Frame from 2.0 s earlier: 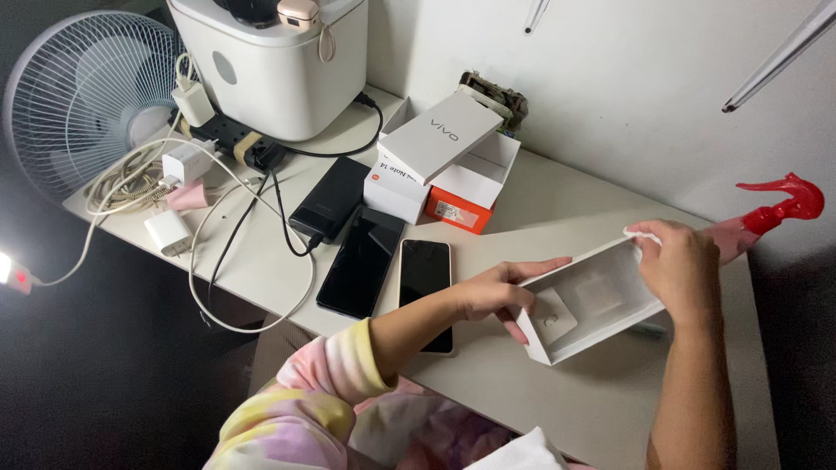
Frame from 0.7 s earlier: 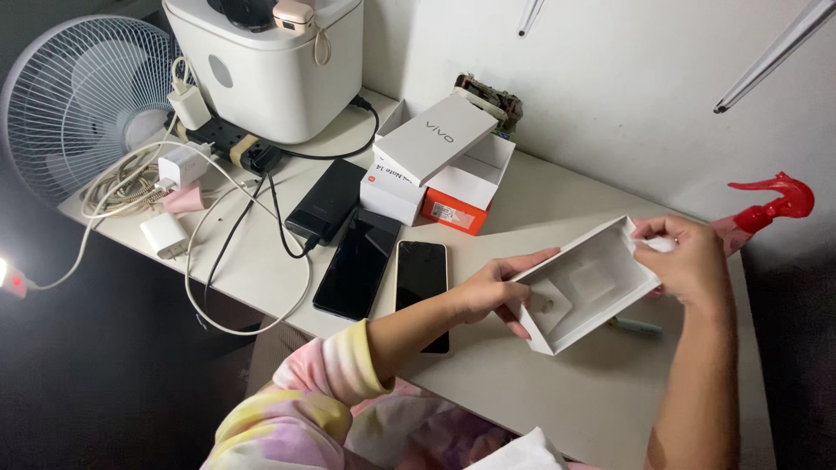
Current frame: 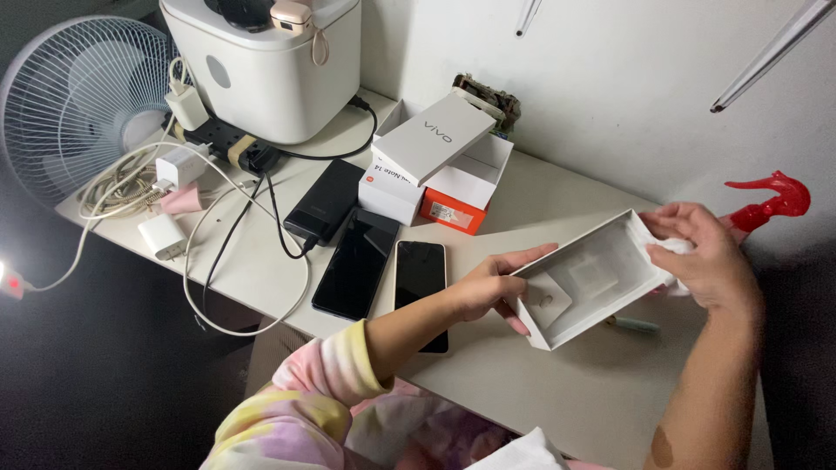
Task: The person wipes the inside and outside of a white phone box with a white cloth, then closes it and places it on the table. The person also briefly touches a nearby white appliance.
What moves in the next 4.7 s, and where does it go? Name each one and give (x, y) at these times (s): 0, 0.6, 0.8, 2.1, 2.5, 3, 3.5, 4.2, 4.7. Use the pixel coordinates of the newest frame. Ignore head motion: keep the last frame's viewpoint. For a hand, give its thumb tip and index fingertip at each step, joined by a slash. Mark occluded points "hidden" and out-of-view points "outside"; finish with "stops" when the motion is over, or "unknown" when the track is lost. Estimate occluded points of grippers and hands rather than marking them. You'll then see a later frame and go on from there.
open white phone box: (590, 279) (583, 288) (583, 285) (589, 259) (580, 247) (575, 248) (574, 242) (570, 233) (576, 244)
white wiping cloth: (674, 249) (642, 232) (647, 233) (671, 247) (696, 225) (644, 249) (642, 242) (599, 273) (625, 248)
left hand: (521, 292)/(553, 247) (524, 297)/(556, 255) (524, 293)/(557, 251) (524, 285)/(551, 231) (526, 282)/(545, 223) (523, 281)/(540, 224) (520, 278)/(542, 222) (519, 278)/(534, 219) (525, 275)/(532, 233)
right hand: (645, 243)/(652, 213) (624, 229)/(642, 216) (629, 230)/(637, 219) (658, 228)/(674, 229) (681, 223)/(690, 219) (624, 242)/(630, 243) (620, 233)/(625, 227) (580, 272)/(587, 272) (608, 238)/(615, 235)

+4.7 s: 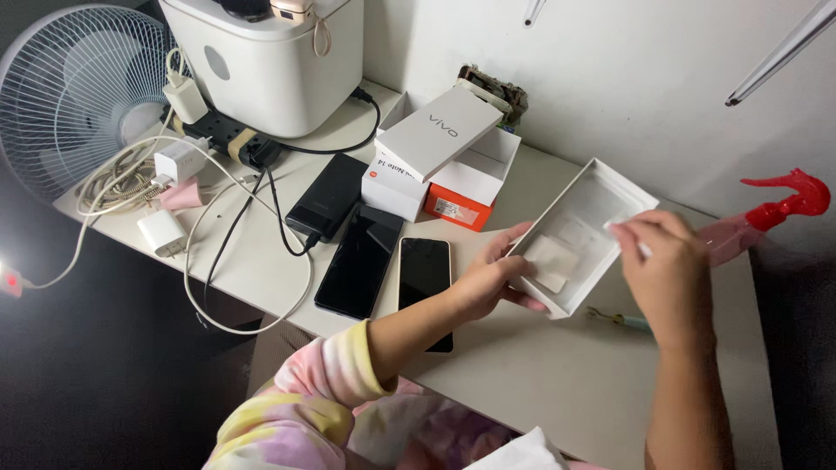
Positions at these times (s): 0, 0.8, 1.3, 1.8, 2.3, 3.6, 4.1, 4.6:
open white phone box: (581, 236) (574, 257) (540, 242) (535, 238) (534, 238) (529, 229) (569, 230) (559, 246)
white wiping cloth: (632, 240) (648, 323) (656, 287) (637, 244) (620, 261) (613, 292) (646, 275) (635, 272)
left hand: (529, 269)/(536, 225) (535, 238)/(566, 253) (521, 263)/(546, 244) (541, 291)/(554, 252) (543, 296)/(552, 251) (544, 289)/(548, 249) (516, 272)/(507, 177) (522, 282)/(505, 204)
right hand: (615, 230)/(622, 227) (617, 335)/(619, 318) (633, 300)/(618, 278) (664, 245)/(642, 230) (642, 266)/(623, 256) (594, 298)/(605, 283) (628, 282)/(638, 272) (621, 287)/(629, 277)

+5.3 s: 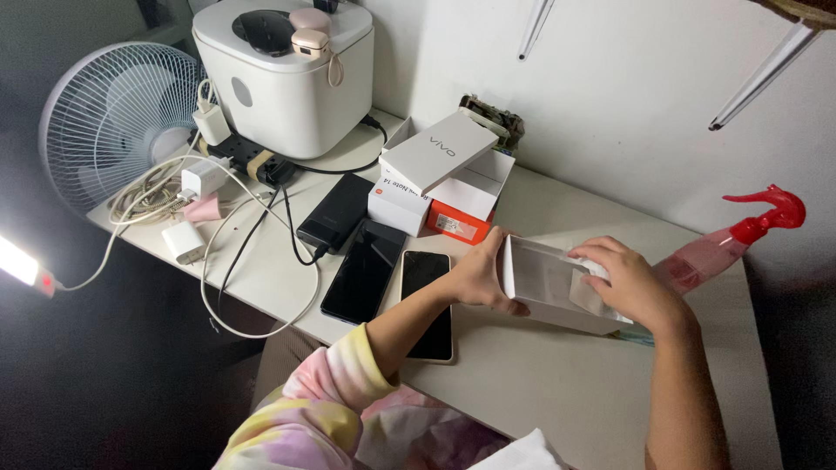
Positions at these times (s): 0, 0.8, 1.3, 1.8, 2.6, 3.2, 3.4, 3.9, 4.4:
open white phone box: (555, 283) (544, 275) (547, 275) (539, 271) stops
white wiping cloth: (590, 266) (564, 250) (564, 251) (561, 240) (567, 249) (566, 247) stops
pink rounded earbud case: (310, 20) (310, 20) (310, 20) (310, 20) (323, 13) outside outside (501, 164) (318, 62)
left hand: (521, 315)/(517, 239) (518, 305)/(503, 235) (516, 308)/(499, 237) (500, 300)/(489, 248) (322, 22)/(311, 14) outside (411, 2)/outside (505, 191)/(515, 138) (325, 73)/(314, 44)
right hand: (590, 282)/(577, 258) (562, 262)/(558, 240) (570, 242)/(572, 236) (563, 251)/(563, 243) (566, 261)/(568, 251) stops

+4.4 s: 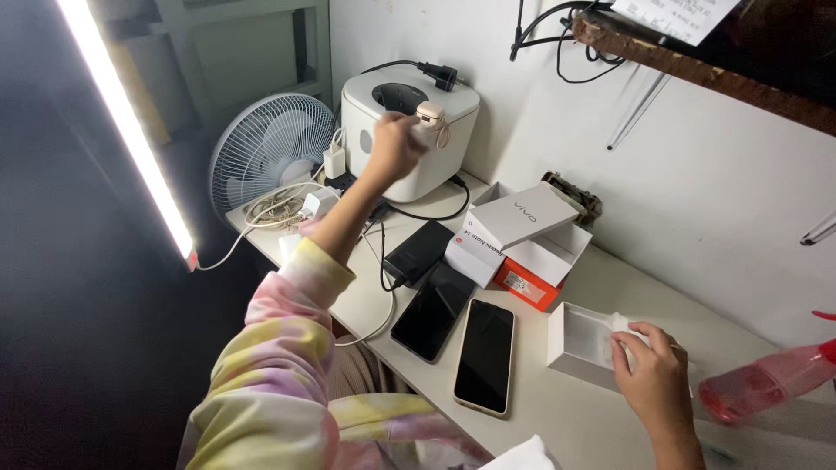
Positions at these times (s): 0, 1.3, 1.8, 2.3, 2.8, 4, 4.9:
open white phone box: (588, 346) (613, 356) (622, 365) (625, 370) (627, 375) (624, 355) (626, 359)
white wiping cloth: (624, 328) (664, 325) (685, 362) (697, 365) (698, 373) (690, 364) (676, 399)
left hand: (425, 141)/(422, 119) (588, 349)/(597, 303) (574, 391)/(564, 308) (570, 388)/(579, 318) (567, 392)/(580, 319) (565, 378)/(575, 306) (571, 378)/(575, 307)
right hand: (615, 347)/(618, 338) (672, 345)/(679, 326) (687, 375)/(692, 375) (689, 358)/(698, 354) (695, 377)/(709, 371) (689, 380)/(680, 369) (682, 400)/(677, 400)

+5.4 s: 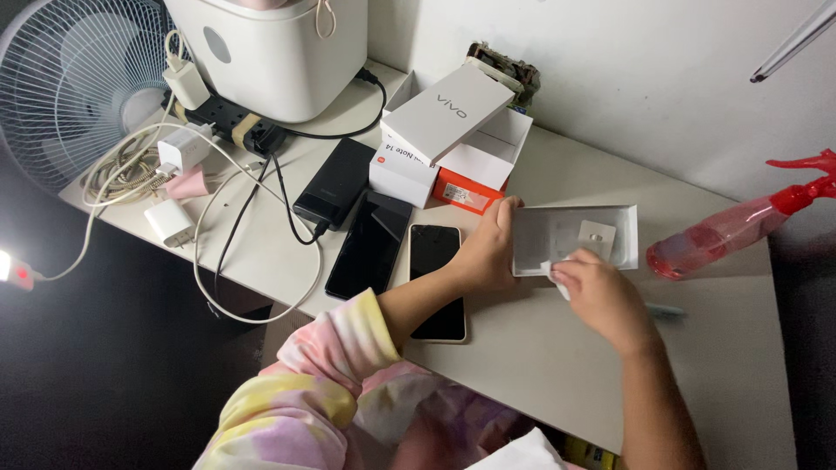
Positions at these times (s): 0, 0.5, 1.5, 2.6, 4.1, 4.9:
white wiping cloth: (556, 277) (609, 265) (528, 274) (531, 279) (570, 278) (549, 263)
left hand: (519, 272)/(519, 201) (523, 282)/(516, 203) (531, 279)/(525, 206) (529, 276)/(528, 214) (525, 281)/(524, 210) (536, 273)/(507, 200)
right hand: (558, 277)/(556, 274) (616, 278)/(614, 266) (534, 281)/(535, 279) (528, 278)/(524, 267) (584, 284)/(573, 276) (562, 271)/(548, 256)

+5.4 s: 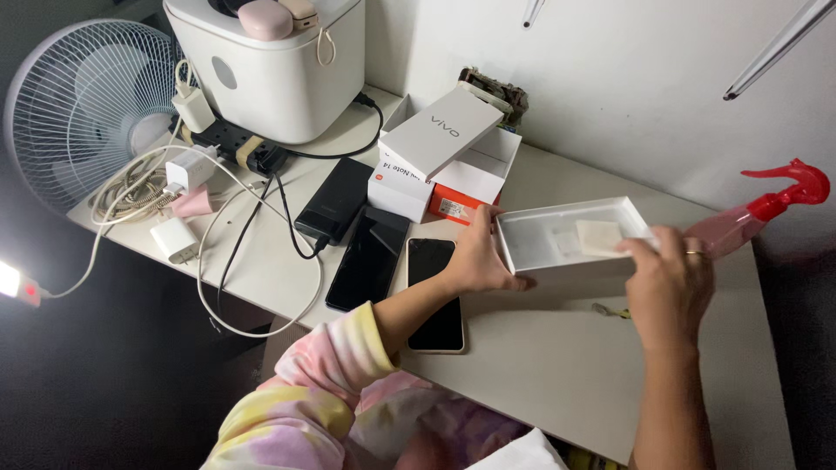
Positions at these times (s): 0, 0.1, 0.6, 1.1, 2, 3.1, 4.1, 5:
open white phone box: (575, 238) (569, 237) (565, 242) (571, 255) (573, 255) (579, 241) (584, 244) (572, 235)
white wiping cloth: (631, 248) (629, 251) (618, 266) (568, 284) (523, 287) (535, 281) (535, 285) (641, 256)
left hand: (530, 285)/(498, 214) (529, 284)/(499, 212) (522, 284)/(505, 212) (528, 298)/(516, 220) (530, 286)/(513, 221) (535, 285)/(507, 210) (538, 286)/(511, 209) (531, 279)/(500, 202)
right hand: (650, 259)/(628, 249) (636, 254)/(609, 238) (634, 271)/(625, 264) (585, 291)/(568, 285) (530, 292)/(521, 277) (541, 290)/(533, 275) (543, 292)/(532, 281) (657, 261)/(644, 251)

